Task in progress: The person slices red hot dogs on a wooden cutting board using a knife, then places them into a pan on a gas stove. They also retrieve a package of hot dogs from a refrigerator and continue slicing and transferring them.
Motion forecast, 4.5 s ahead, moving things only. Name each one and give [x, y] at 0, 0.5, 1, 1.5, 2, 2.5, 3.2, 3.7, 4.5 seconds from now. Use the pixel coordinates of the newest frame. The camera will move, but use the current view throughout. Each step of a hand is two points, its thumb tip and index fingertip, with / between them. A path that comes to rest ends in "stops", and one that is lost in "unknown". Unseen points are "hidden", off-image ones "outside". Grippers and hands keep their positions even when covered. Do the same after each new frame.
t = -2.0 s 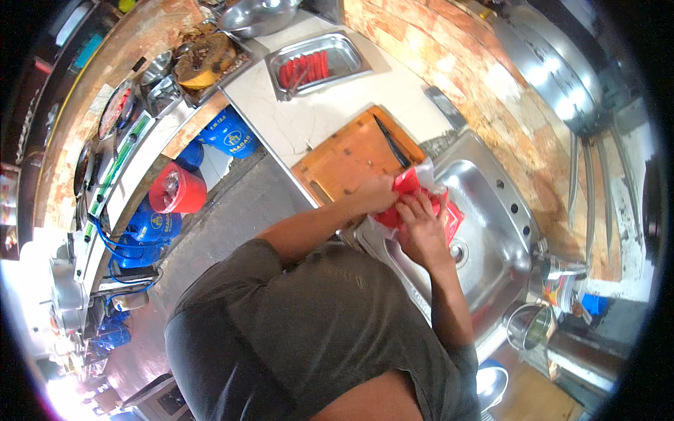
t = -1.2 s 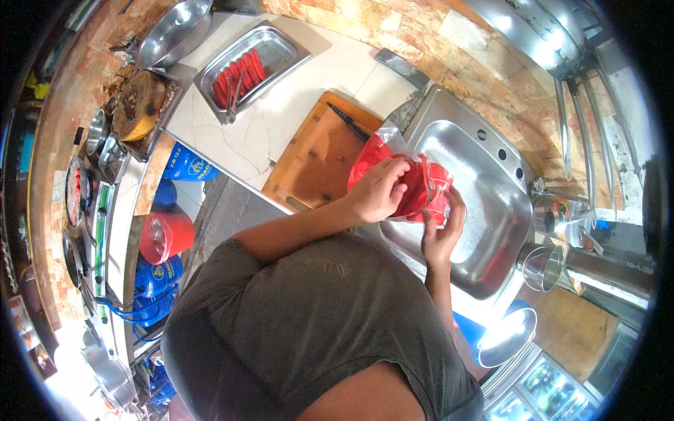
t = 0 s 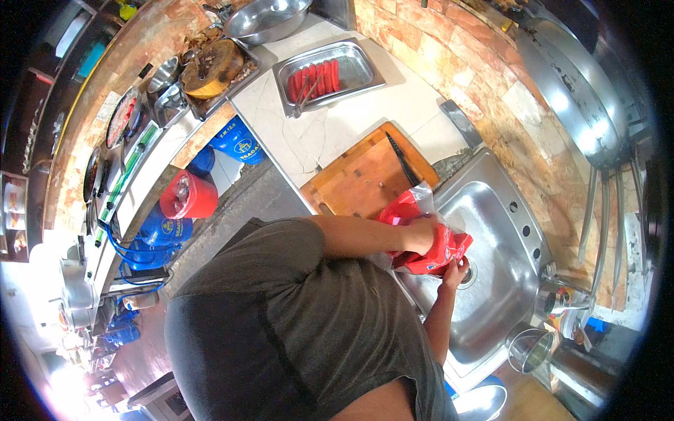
bunch of frosty red hot dogs: hidden hidden hidden hidden [366, 181] [368, 183] [433, 152] [465, 307] [444, 283]
left hand: [430, 248]/[432, 240] [431, 231]/[432, 231] [432, 242]/[433, 236] [412, 251]/[406, 238] [365, 151]/[367, 157] [367, 162]/[362, 160] [451, 146]/[448, 142] [488, 291]/[483, 283] [443, 277]/[445, 267]
right hand: [451, 255]/[462, 253] [451, 248]/[458, 248] [457, 251]/[464, 250] [455, 253]/[462, 250] [451, 250]/[461, 254] [453, 215]/[462, 212] [438, 168]/[452, 136] [478, 294]/[479, 282] [454, 285]/[456, 282]

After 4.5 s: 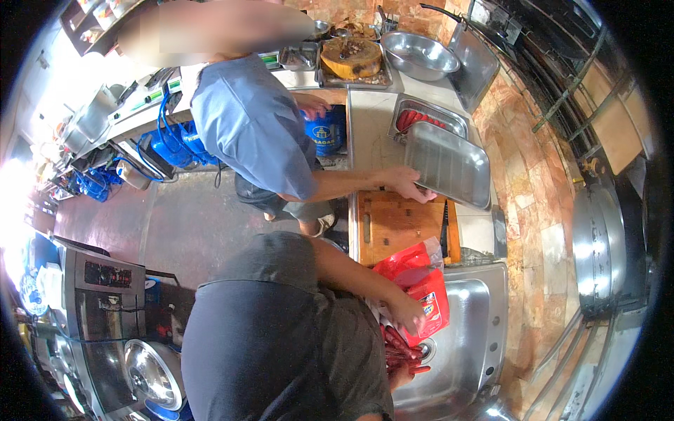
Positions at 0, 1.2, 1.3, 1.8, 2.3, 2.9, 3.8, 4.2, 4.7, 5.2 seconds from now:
red plastic hot dog package: [425, 300] [425, 300] [425, 300] [425, 300] [425, 300] [425, 300] [418, 297] [419, 313] [420, 307] [423, 314]
left hand: [411, 338]/[415, 332] [216, 235]/[216, 238] [203, 237]/[203, 241] [237, 252]/[239, 251] [226, 218]/[226, 217] [261, 263]/[259, 264] [412, 257]/[413, 263] [419, 307]/[418, 309] [408, 302]/[410, 297] [410, 309]/[406, 306]
right hand: [405, 357]/[408, 356] [254, 234]/[259, 227] [275, 248]/[280, 243] [318, 283]/[320, 286] [318, 307]/[321, 308] [332, 310]/[335, 310] [418, 297]/[438, 296] [411, 310]/[409, 314] [425, 300]/[422, 303] [421, 309]/[420, 311]

